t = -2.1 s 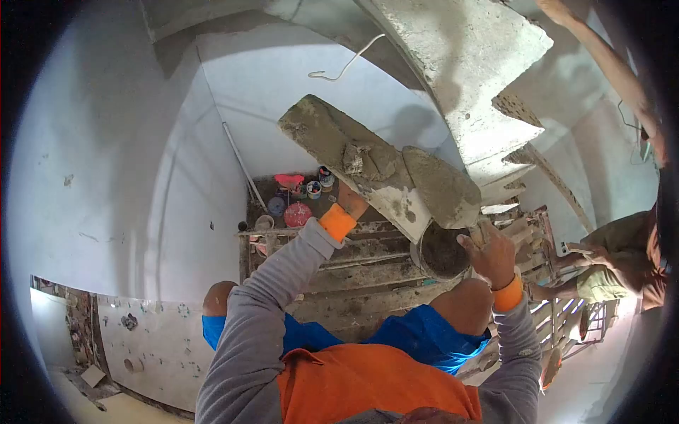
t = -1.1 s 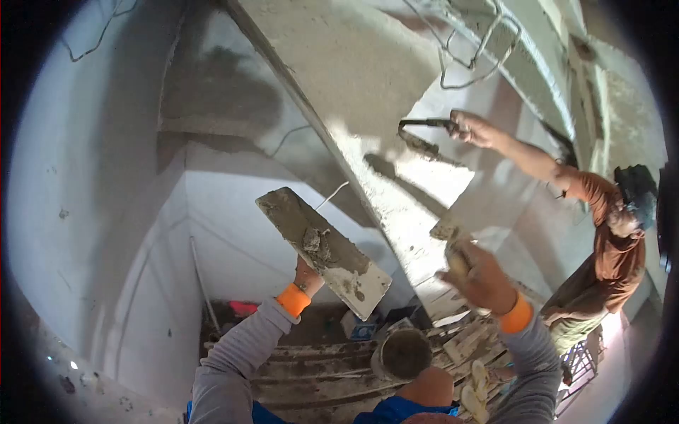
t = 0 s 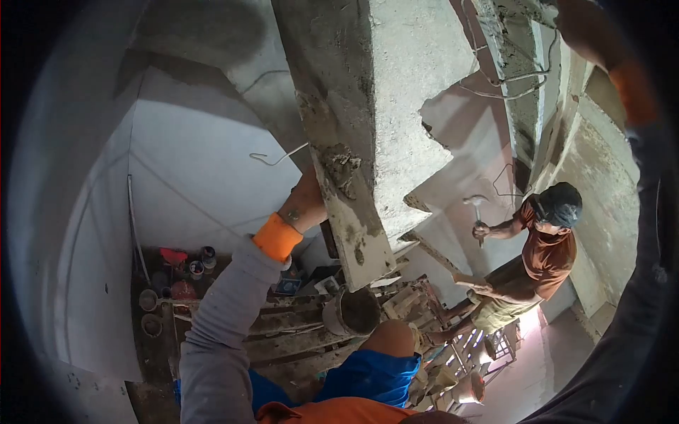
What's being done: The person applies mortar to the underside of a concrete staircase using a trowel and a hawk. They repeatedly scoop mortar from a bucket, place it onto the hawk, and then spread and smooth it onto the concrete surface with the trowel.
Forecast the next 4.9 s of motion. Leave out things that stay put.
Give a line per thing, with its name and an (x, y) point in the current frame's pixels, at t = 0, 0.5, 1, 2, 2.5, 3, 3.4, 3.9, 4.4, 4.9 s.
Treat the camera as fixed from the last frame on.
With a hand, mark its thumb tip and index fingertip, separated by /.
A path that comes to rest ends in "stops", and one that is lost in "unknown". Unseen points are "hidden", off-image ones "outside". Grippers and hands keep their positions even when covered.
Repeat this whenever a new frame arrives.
rectangular mortar hawk: (345, 193) (358, 204) (358, 206) (360, 203) (337, 185) (297, 174) (294, 169) (239, 200) (183, 251) (179, 250)
wooden-handled pointed trowel: (546, 11) (561, 5) (547, 17) (557, 14) (543, 156) (387, 252) (369, 236) (357, 181) (515, 27) outside
left hand: (352, 186)/(356, 161) (366, 197)/(368, 168) (369, 202)/(371, 175) (372, 201)/(373, 174) (342, 176)/(345, 152) (303, 158)/(314, 158) (297, 201)/(301, 178) (242, 220)/(241, 195) (193, 254)/(192, 247) (195, 265)/(191, 254)
right hand: (563, 25)/(570, 21) (594, 44)/(604, 50) (551, 39)/(558, 39) (568, 29)/(571, 21) (527, 167)/(533, 157) (396, 282)/(390, 276) (376, 284)/(363, 274) (368, 237)/(334, 211) (501, 21)/(491, 16) outside

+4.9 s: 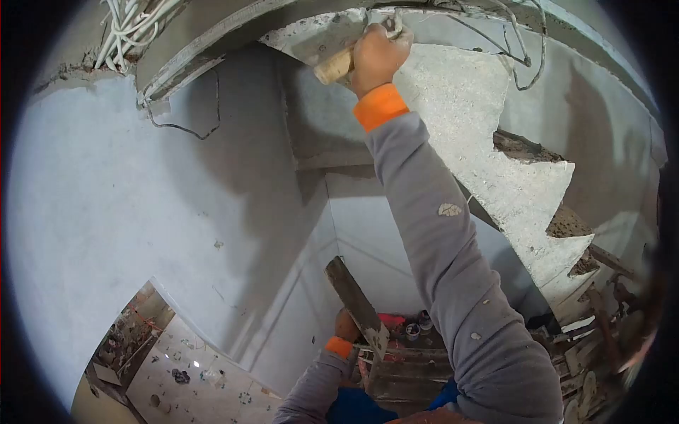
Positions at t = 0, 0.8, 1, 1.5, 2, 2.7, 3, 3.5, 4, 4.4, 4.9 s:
wooden-handled pointed trowel: (386, 26) (382, 29) (417, 35) (413, 14) (392, 38) (398, 32) (366, 21) (383, 44) (348, 42) (429, 31) (386, 56)
right hand: (375, 26)/(389, 20) (370, 25)/(385, 20) (395, 38)/(407, 37) (394, 16)/(402, 20) (381, 32)/(392, 30) (389, 38)/(410, 36) (358, 20)/(373, 24) (375, 37)/(395, 31) (363, 20)/(371, 24) (419, 25)/(419, 30) (361, 86)/(376, 78)

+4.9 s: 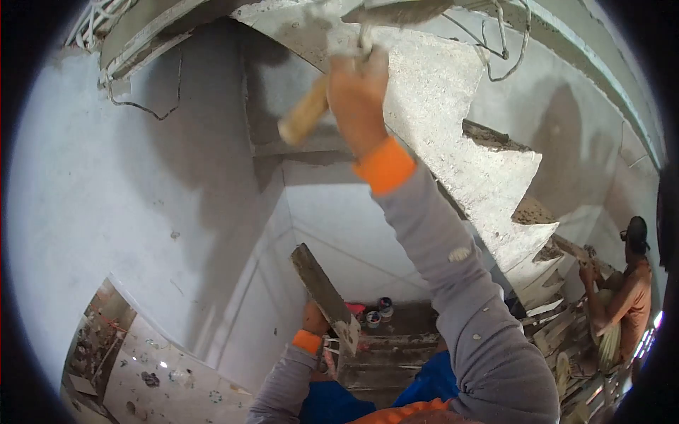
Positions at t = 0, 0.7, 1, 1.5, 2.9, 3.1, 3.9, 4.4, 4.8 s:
rectangular mortar hawk: (325, 297) (324, 212) (346, 222) (355, 222) hidden hidden hidden hidden hidden
wooden-handled pointed trowel: (367, 32) (536, 192) (600, 117) (575, 200) (503, 326) (503, 328) (510, 348) (515, 290) (511, 286)
left hand: (337, 305)/(336, 299) (313, 219)/(322, 203) (336, 227)/(337, 214) (341, 226)/(346, 212) unknown
right hand: (337, 60)/(352, 54) (535, 225)/(538, 210) (598, 156)/(601, 160) (583, 228)/(580, 213) (511, 337)/(512, 336) (502, 337)/(503, 337) (525, 358)/(526, 356) (522, 318)/(529, 308) (509, 303)/(518, 291)

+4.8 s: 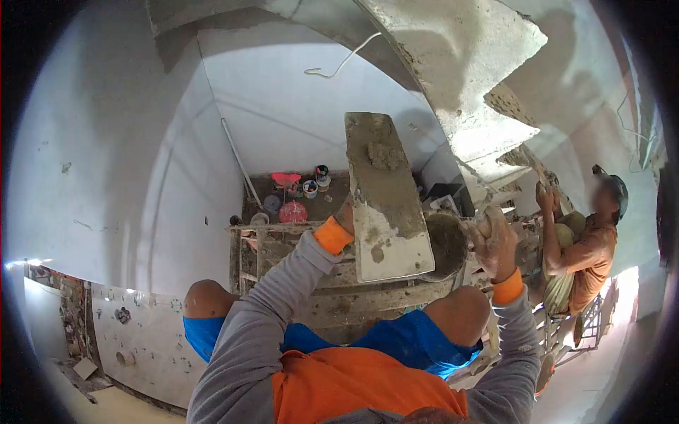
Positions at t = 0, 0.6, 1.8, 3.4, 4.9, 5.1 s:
rectangular mortar hawk: hidden hidden (345, 136) (222, 100) (56, 294) (59, 308)
wooden-handled pointed trowel: (477, 201) (453, 174) hidden (377, 164) hidden hidden
right hand: (471, 225)/(486, 211) (481, 217)/(490, 200) unknown

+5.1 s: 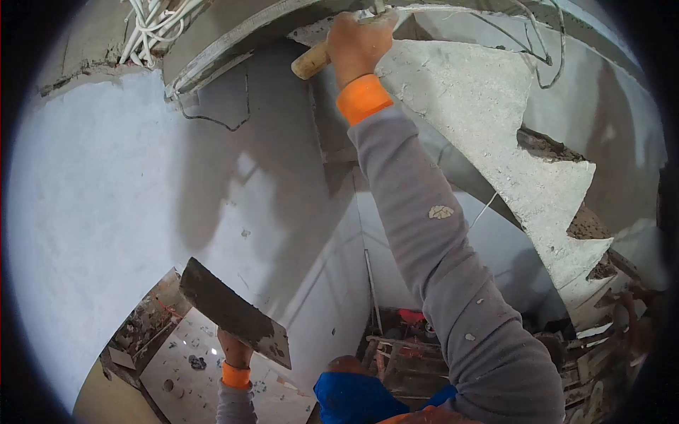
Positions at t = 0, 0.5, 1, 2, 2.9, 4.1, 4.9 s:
rectangular mortar hawk: (233, 313) (252, 315) (256, 315) (271, 309) (267, 313) (260, 322) (248, 329)
wooden-handled pointed trowel: (367, 17) (405, 45) (492, 22) (454, 18) (482, 35) (417, 20) (320, 39)
left hand: (245, 316)/(244, 310) (265, 319)/(263, 310) (277, 324)/(272, 316) (285, 313)/(283, 303) (268, 316)/(273, 307) (245, 321)/(260, 313) (241, 333)/(251, 323)
right hand: (353, 16)/(368, 13) (383, 55)/(393, 55) (483, 24)/(491, 27) (446, 17)/(465, 21) (474, 36)/(483, 40) (403, 21)/(416, 25) (337, 13)/(354, 15)

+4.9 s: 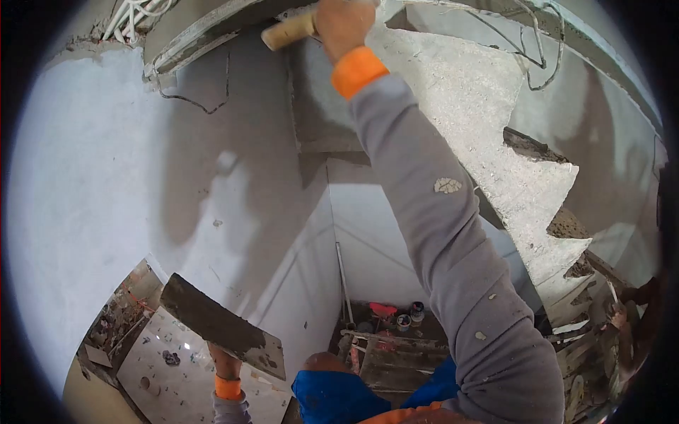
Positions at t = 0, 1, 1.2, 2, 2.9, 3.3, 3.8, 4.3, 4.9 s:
rectangular mortar hawk: (222, 325) (225, 324) (224, 325) (314, 249) (345, 235) (358, 229) (371, 222) (383, 216) (379, 216)
wooden-handled pointed trowel: (313, 19) (296, 53) (353, 44) (411, 234) (545, 339) (531, 352) (529, 357) (611, 310) (588, 46)
left hand: (215, 330)/(224, 318) (216, 326)/(226, 317) (224, 331)/(227, 320) (297, 262)/(298, 247) unknown
right hand: outside (337, 4)/(358, 3) (362, 20)/(375, 18) (427, 258)/(430, 240) (564, 346)/(565, 340) (536, 358)/(537, 359) (535, 376)/(540, 366) (606, 302)/(612, 298) (610, 79)/(619, 77)

